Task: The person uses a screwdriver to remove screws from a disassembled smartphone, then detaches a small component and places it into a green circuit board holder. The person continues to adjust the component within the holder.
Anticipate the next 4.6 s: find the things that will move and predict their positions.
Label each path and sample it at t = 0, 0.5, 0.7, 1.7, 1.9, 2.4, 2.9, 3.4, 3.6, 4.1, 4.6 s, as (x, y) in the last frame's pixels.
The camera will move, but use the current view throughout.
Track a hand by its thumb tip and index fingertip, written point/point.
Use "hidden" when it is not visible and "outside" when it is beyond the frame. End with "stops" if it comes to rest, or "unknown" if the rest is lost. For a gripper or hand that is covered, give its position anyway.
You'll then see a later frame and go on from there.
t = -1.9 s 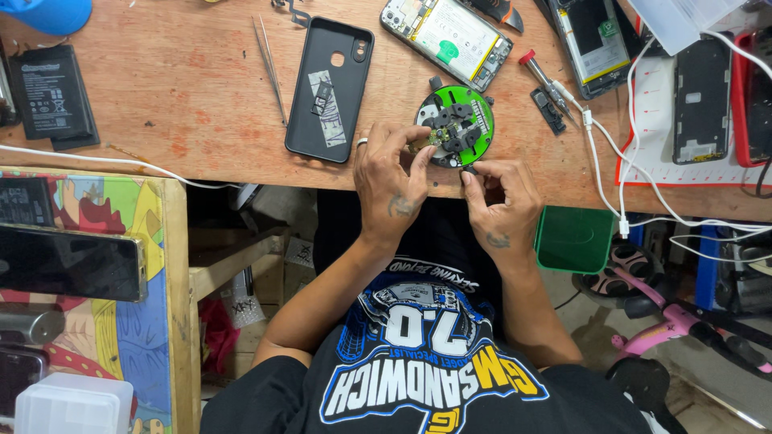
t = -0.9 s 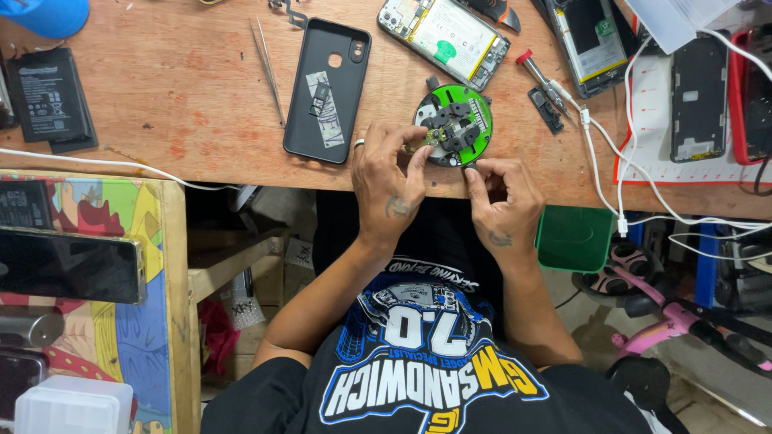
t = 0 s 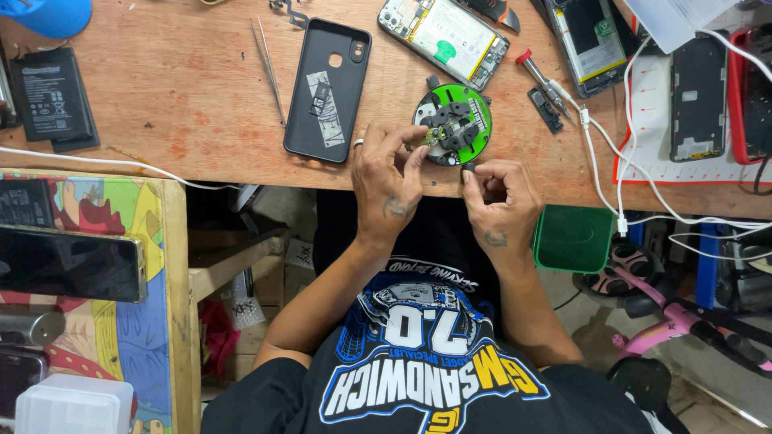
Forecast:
right hand: (468, 172)/(481, 174) (465, 175)/(479, 167) (467, 174)/(482, 173) (458, 176)/(482, 171) (463, 174)/(477, 173) (465, 172)/(476, 174) (463, 171)/(481, 167) (469, 167)/(481, 172) (470, 166)/(482, 172) (469, 168)/(481, 168) outside/(730, 3)

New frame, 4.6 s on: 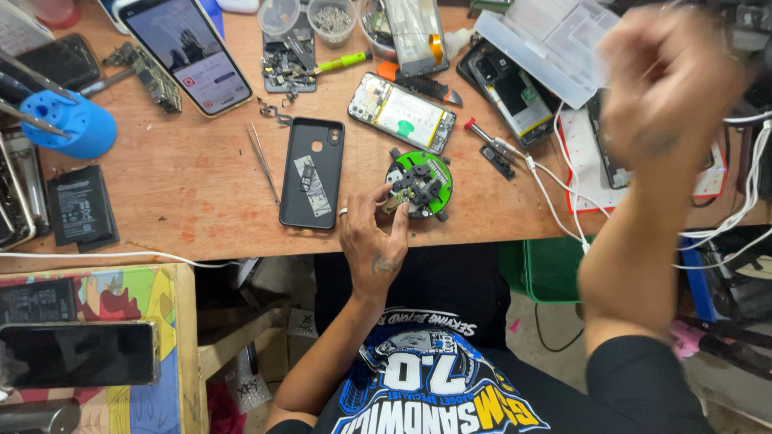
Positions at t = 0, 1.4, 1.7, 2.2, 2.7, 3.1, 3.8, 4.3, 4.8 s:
clear plastic syringe: hidden hidden (419, 181) (373, 178) (380, 179) (403, 181) (452, 163) stops
left hand: (406, 208)/(390, 189) (396, 202)/(385, 187) (306, 150)/(273, 145) (216, 31)/(157, 45) (209, 62)/(168, 68) (389, 194)/(399, 183) (397, 199)/(392, 181) (403, 208)/(389, 190) (402, 204)/(390, 193)
right hand: (559, 68)/(567, 74) (451, 72)/(451, 69) (433, 154)/(440, 152) (390, 152)/(392, 148) (395, 152)/(397, 148) (417, 156)/(419, 151) (459, 151)/(447, 132) (480, 117)/(456, 162) (471, 132)/(457, 166)

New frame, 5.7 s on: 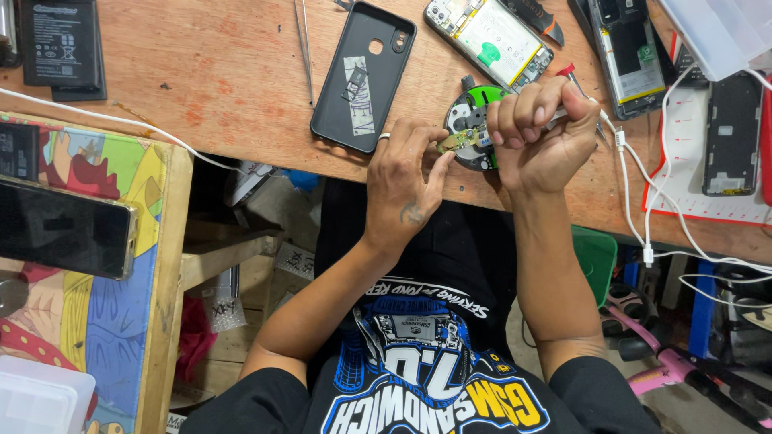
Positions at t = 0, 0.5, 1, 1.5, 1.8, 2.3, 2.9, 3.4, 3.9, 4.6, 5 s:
clear plastic syringe: (537, 123) (537, 123) (537, 122) (530, 124) (515, 128) (504, 136) (507, 136) (513, 125) (577, 97) (556, 102) (549, 105)
left hand: (453, 158)/(445, 137) (451, 157)/(445, 137) (451, 158)/(444, 137) (451, 158)/(443, 135) (452, 157)/(443, 136) (452, 155)/(443, 135) (452, 157)/(443, 135) (453, 157)/(443, 133) (465, 168)/(447, 123) (474, 175)/(446, 107) (477, 176)/(456, 93)
right hand: (575, 89)/(544, 127) (575, 89)/(545, 128) (574, 88)/(548, 125) (568, 87)/(533, 129) (540, 95)/(508, 137) (524, 105)/(497, 141) (527, 104)/(503, 141) (546, 94)/(514, 119) (563, 77)/(584, 62) (538, 98)/(566, 92) (534, 101)/(553, 96)

